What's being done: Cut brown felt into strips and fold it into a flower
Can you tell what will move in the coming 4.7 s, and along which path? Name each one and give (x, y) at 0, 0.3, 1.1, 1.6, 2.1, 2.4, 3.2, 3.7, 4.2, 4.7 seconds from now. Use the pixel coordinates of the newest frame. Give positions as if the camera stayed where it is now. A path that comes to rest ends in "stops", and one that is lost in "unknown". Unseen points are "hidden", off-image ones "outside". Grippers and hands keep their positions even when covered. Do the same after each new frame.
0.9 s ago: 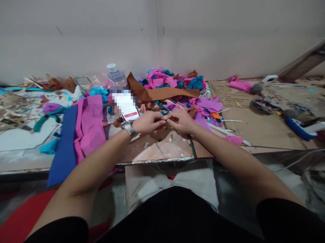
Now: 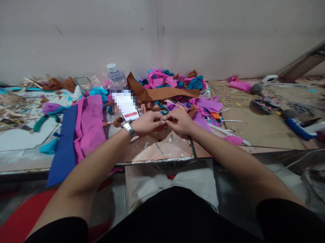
narrow brown felt strip: (160, 128) (160, 128) (159, 126) (159, 127) (159, 127) (159, 127) (157, 127) (154, 129) (153, 129) (152, 130)

